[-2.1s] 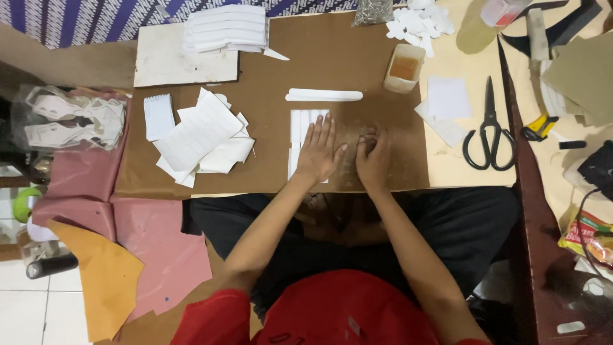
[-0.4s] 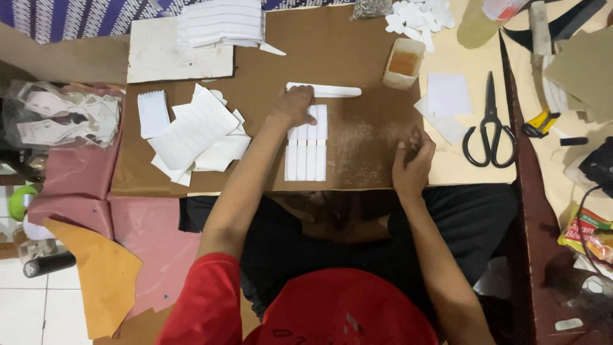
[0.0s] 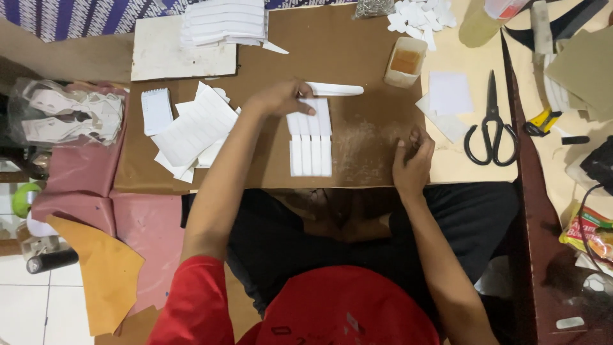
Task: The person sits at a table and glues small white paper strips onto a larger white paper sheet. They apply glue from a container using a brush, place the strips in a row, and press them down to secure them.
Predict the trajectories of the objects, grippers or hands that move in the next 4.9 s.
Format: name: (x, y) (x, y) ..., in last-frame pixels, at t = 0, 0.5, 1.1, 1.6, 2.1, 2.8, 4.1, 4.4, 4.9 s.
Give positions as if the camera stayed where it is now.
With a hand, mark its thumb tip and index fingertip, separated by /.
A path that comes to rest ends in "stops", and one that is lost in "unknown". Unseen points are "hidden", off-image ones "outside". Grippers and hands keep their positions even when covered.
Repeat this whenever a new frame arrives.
white sheet with glued strips: (310, 138) (324, 148) (325, 149) (325, 145) (319, 139) (300, 132) (219, 5) stops
small white paper square: (450, 92) (450, 92) (450, 92) (450, 92) (450, 92) (450, 92) (450, 92) (453, 73) (469, 62)
left hand: (312, 113)/(309, 105) (339, 190)/(337, 175) (342, 129)/(333, 112) (318, 123)/(315, 102) (310, 119)/(304, 100) (308, 140)/(294, 127) (356, 124)/(358, 116) (355, 113)/(353, 131) (351, 113)/(349, 131)
right hand: (401, 142)/(417, 130) (400, 141)/(414, 131) (401, 139)/(414, 135) (401, 137)/(418, 132) (332, 173)/(358, 134) (337, 130)/(365, 113) (378, 125)/(384, 118) (418, 105)/(446, 86) (452, 77)/(493, 51)

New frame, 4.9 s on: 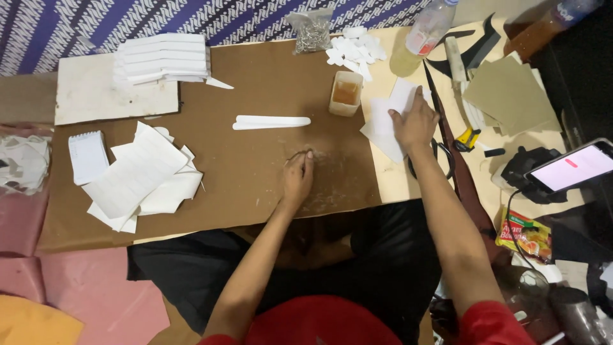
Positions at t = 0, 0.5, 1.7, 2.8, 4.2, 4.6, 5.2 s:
small white paper square: (404, 99) (403, 96) (409, 101) (339, 162) (319, 170) (325, 180) (337, 176)
left hand: (310, 151)/(311, 168) (314, 148)/(318, 164) (310, 149)/(312, 165) (317, 168)/(318, 163) (324, 188)/(324, 183) stops
right hand: (391, 111)/(420, 89) (391, 100)/(414, 76) (410, 114)/(437, 93) (329, 190)/(368, 143) (330, 183)/(342, 164) (328, 185)/(349, 165) (329, 191)/(343, 170)

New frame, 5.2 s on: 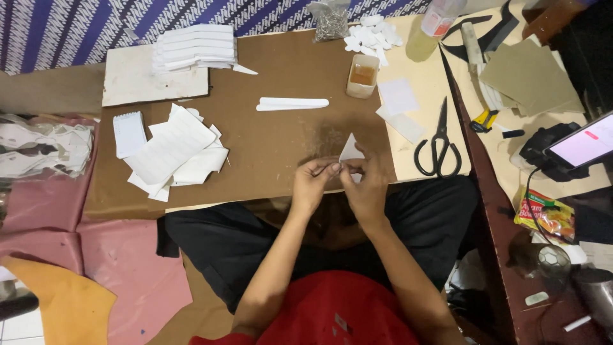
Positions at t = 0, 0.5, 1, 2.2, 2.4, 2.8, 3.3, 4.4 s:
small white paper square: (351, 156) (337, 156) (338, 164) (300, 154) (307, 154) (304, 153) (319, 152) (317, 142)
small white paper square: hidden (343, 158) (343, 161) (411, 124) (405, 123) (404, 119) hidden hidden
left hand: (339, 166)/(337, 161) (324, 161)/(327, 161) (331, 170)/(333, 174) (288, 150)/(291, 144) (286, 155)/(294, 143) (298, 147)/(286, 132) (303, 146)/(300, 144) (304, 148)/(305, 146)
right hand: (344, 167)/(357, 147) (352, 163)/(368, 146) (348, 172)/(369, 152) (426, 129)/(447, 100) (421, 129)/(425, 100) (402, 121)/(421, 103) (391, 107)/(406, 87) (359, 71)/(366, 76)

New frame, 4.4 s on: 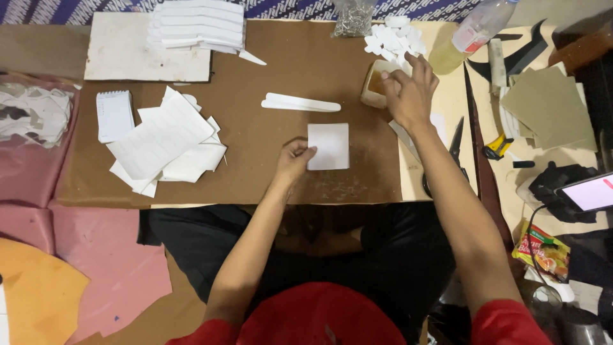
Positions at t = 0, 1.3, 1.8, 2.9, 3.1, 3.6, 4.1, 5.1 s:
small white paper square: (328, 146) (326, 160) stops
left hand: (313, 151)/(313, 148) (316, 162)/(307, 162) (331, 185)/(327, 143) (312, 178)/(307, 153) (313, 180)/(307, 156) (312, 179)/(308, 160) (313, 181)/(307, 161) (300, 162)/(298, 159)
right hand: (384, 76)/(389, 82) (389, 91)/(396, 95) (389, 92)/(397, 94) (328, 160)/(315, 147) (325, 163)/(312, 150) (326, 159)/(313, 147) (329, 160)/(314, 149) (330, 162)/(316, 155)

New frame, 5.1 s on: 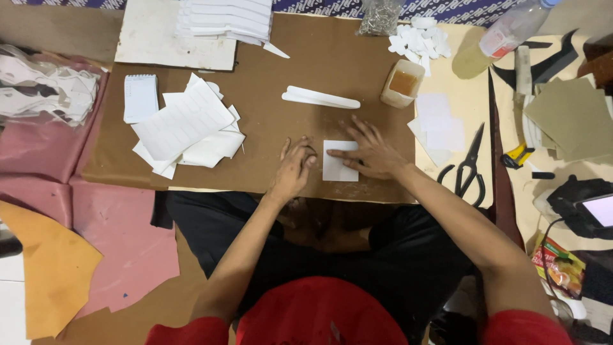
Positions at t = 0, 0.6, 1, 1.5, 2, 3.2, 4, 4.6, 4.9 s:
right hand: (346, 161)/(332, 153) (344, 184)/(330, 172) (342, 192)/(329, 178) (345, 178)/(332, 166) (340, 186)/(327, 173) (368, 151)/(365, 128) (409, 77)/(411, 83) (359, 154)/(358, 154) (360, 161)/(351, 145)

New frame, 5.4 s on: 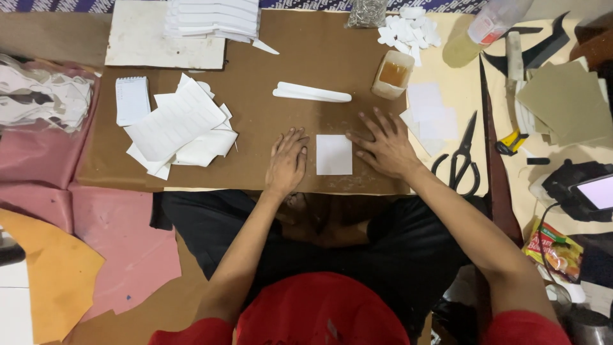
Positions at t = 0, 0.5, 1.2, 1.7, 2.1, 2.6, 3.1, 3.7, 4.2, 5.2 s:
right hand: (357, 153)/(349, 138) (357, 155)/(344, 143) (355, 186)/(341, 172) (356, 161)/(349, 146) (350, 189)/(342, 167) (323, 190)/(331, 165) (323, 182)/(327, 159) (326, 154)/(337, 135) (323, 164)/(328, 143) (343, 188)/(344, 166)

